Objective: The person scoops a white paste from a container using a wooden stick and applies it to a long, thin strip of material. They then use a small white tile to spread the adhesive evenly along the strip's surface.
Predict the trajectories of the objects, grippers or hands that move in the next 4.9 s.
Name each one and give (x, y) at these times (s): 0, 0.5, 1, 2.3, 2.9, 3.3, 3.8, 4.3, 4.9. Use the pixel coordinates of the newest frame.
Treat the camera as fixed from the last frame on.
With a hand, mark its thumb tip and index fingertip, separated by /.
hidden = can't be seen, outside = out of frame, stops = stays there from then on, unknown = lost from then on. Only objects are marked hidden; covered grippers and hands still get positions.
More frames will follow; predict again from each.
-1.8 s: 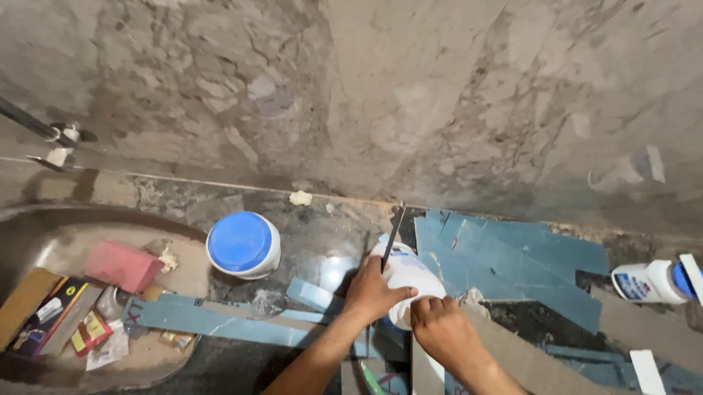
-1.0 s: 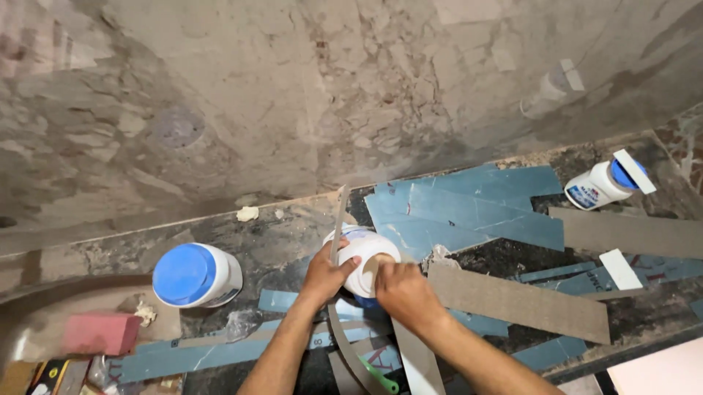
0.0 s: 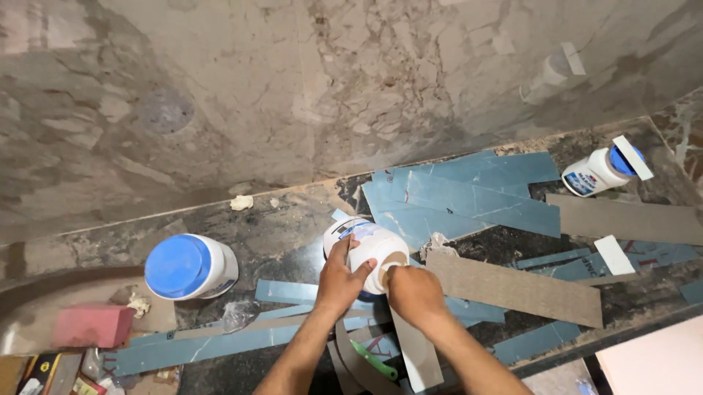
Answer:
white plastic glue jar: (368, 252) (362, 256) (351, 254) (340, 245) (342, 244) (340, 247) (336, 250) (311, 231) (311, 231)
flat wooden stick: (392, 269) (394, 288) (384, 294) (356, 256) (355, 257) (360, 263) (366, 270) (489, 327) (489, 350)
long grey laminate strip: (339, 327) (335, 321) (319, 305) (308, 294) (306, 295) (299, 305) (291, 319) outside outside
left hand: (372, 261)/(355, 239) (362, 263)/(342, 237) (360, 266)/(324, 232) (333, 245)/(317, 233) (334, 244)/(317, 230) (337, 248)/(318, 232) (328, 250)/(309, 238) (155, 365)/(190, 328) outside/(237, 368)
right hand: (397, 283)/(397, 285) (394, 284)/(390, 284) (385, 291)/(381, 290) (368, 276)/(369, 272) (367, 271)/(365, 265) (362, 267)/(367, 260) (377, 275)/(379, 268) (514, 365)/(508, 356) (489, 392)/(487, 373)

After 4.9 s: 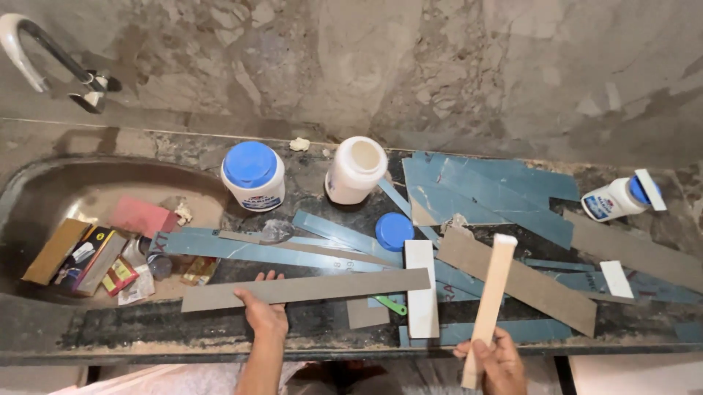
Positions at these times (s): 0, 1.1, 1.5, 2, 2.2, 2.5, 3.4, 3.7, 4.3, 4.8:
white plastic glue jar: (255, 180) (255, 180) (255, 180) (264, 179) (277, 180) (281, 185) (281, 181) (287, 181) (292, 196) (294, 198)
round blue jar lid: (249, 165) (249, 165) (249, 165) (262, 163) (274, 168) (278, 174) (243, 173) stops
flat wooden stick: (489, 311) (416, 318) (415, 327) (405, 274) (408, 259) (341, 199) (364, 225) (367, 240) (327, 224) (297, 213)
long grey laminate strip: (308, 289) (313, 300) (309, 300) (330, 278) stops
left hand: (236, 290)/(263, 272) (362, 307)/(369, 278) (362, 309)/(367, 274) (270, 191)/(258, 130) (282, 187)/(269, 135) (283, 188)/(274, 140) (243, 164)/(212, 152) (275, 193)/(267, 139) (292, 223)/(277, 159) (286, 221)/(277, 161)
right hand: (481, 343)/(481, 332) (402, 352)/(417, 330) (397, 348)/(410, 330) (392, 299)/(405, 283) (392, 288)/(401, 274) (327, 223)/(329, 219) (363, 234)/(366, 226) (359, 249)/(361, 239) (338, 253)/(335, 233) (297, 239)/(289, 210)

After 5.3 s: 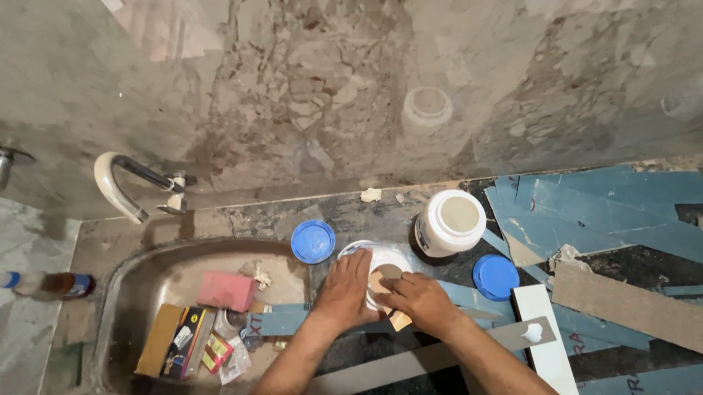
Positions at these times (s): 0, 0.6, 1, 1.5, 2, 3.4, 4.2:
white plastic glue jar: (376, 274) (376, 279) (384, 279) (380, 278) (377, 264) (370, 258) (370, 258)
flat wooden stick: (393, 307) (403, 303) (415, 309) (437, 306) outside outside outside
long grey laminate strip: (428, 359) (428, 359) (428, 359) (428, 359) (428, 359) (435, 376) (432, 374)
left hand: (381, 317)/(368, 251) (387, 320)/(362, 260) (392, 320)/(372, 269) (408, 316)/(371, 271) (403, 295)/(355, 252) (454, 388)/(443, 340) (451, 384)/(444, 340)
right hand: (395, 307)/(377, 296) (396, 305)/(390, 277) (404, 302)/(405, 290) (440, 307)/(440, 299) outside outside outside

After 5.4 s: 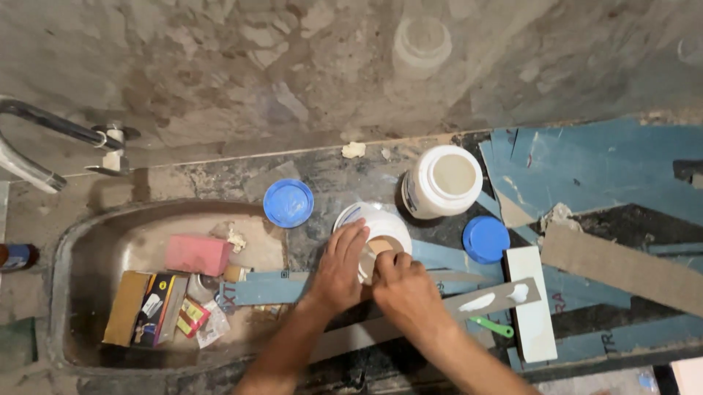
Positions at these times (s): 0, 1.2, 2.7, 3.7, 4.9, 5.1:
white plastic glue jar: (372, 238) (382, 247) (373, 242) (362, 220) stops
flat wooden stick: (381, 248) (399, 260) (417, 288) (484, 353) (515, 328) (468, 286)
left hand: (377, 272)/(365, 227) (381, 300)/(389, 237) (398, 281)/(378, 236) (416, 327)/(394, 282) (425, 314)/(409, 270) (377, 253)/(334, 192)
right hand: (386, 282)/(388, 270) (424, 295)/(425, 278) (439, 300)/(429, 298) (490, 390)/(497, 374) (516, 360)/(518, 336) (508, 336)/(507, 314)

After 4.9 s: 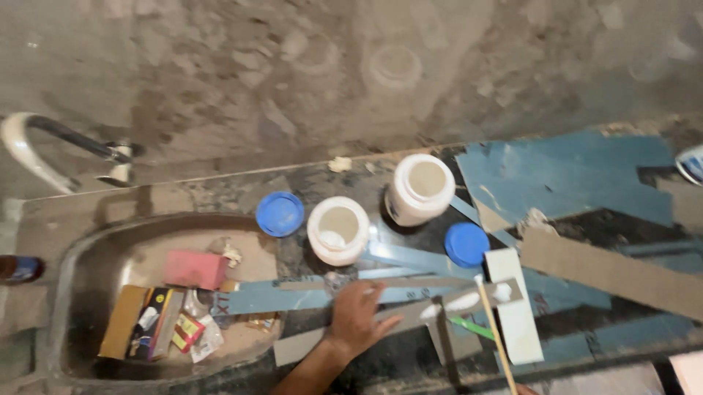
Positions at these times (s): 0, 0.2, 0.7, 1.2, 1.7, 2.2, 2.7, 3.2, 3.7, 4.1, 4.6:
white plastic glue jar: (338, 232) (336, 227) (346, 245) (348, 243) (349, 248) (352, 248) (359, 250) (354, 235) (345, 247) (351, 248) (362, 247)
flat wooden stick: (497, 338) (448, 297) (352, 253) (359, 254) (349, 265) (366, 264) (378, 268) (404, 286) (448, 300) (388, 295) (365, 258)
left hand: (398, 318)/(380, 275) (348, 259)/(307, 203) (357, 281)/(332, 231) (341, 273)/(337, 232) (357, 285)/(340, 237) (340, 279)/(349, 243) (376, 302)/(359, 250) (364, 267)/(333, 219) (348, 280)/(316, 227) (360, 283)/(332, 231) (359, 267)/(352, 232)
right hand: (499, 370)/(501, 346) (489, 345)/(487, 323) (369, 289)/(362, 263) (367, 286)/(371, 272) (363, 291)/(359, 279) (375, 284)/(377, 268) (378, 264)/(377, 277) (430, 306)/(424, 309) (450, 340)/(446, 326) (437, 341)/(428, 310) (372, 285)/(374, 274)

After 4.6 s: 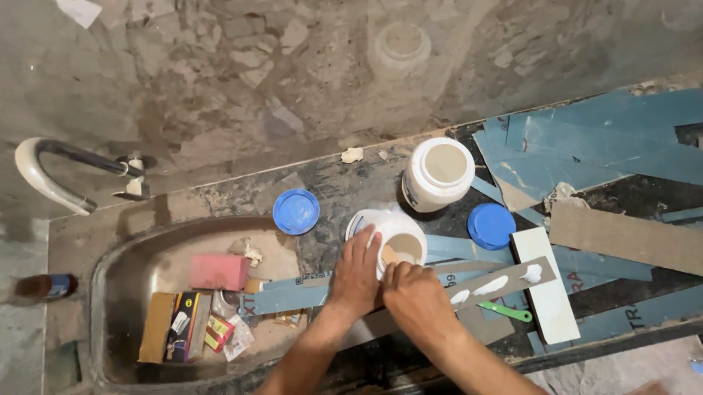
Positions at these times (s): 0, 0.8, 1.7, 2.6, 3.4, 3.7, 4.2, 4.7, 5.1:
white plastic glue jar: (437, 174) (437, 174) (437, 174) (437, 174) (437, 174) (437, 174) (428, 171) (446, 203) (455, 202)
white plastic glue jar: (387, 242) (388, 246) (388, 250) (376, 242) (359, 229) stops
flat wooden stick: (392, 257) (405, 258) (405, 267) (409, 254) (474, 344) (471, 351) (582, 298) (522, 279) (487, 206)
long grey laminate strip: (439, 303) (439, 303) (439, 303) (439, 303) (427, 310) stops
left hand: (386, 266)/(375, 231) (394, 278)/(385, 239) (413, 286)/(380, 243) (393, 278)/(351, 229) (420, 332)/(413, 303) (416, 330)/(410, 308) (464, 217)/(406, 172) (489, 233)/(435, 181) (476, 225)/(456, 179)
right hand: (403, 285)/(403, 273) (419, 280)/(417, 268) (423, 279)/(421, 272) (459, 290)/(444, 268) (492, 391)/(489, 364) outside/(480, 373) (564, 361)/(555, 337) (568, 319)/(561, 294) (511, 249)/(502, 223)

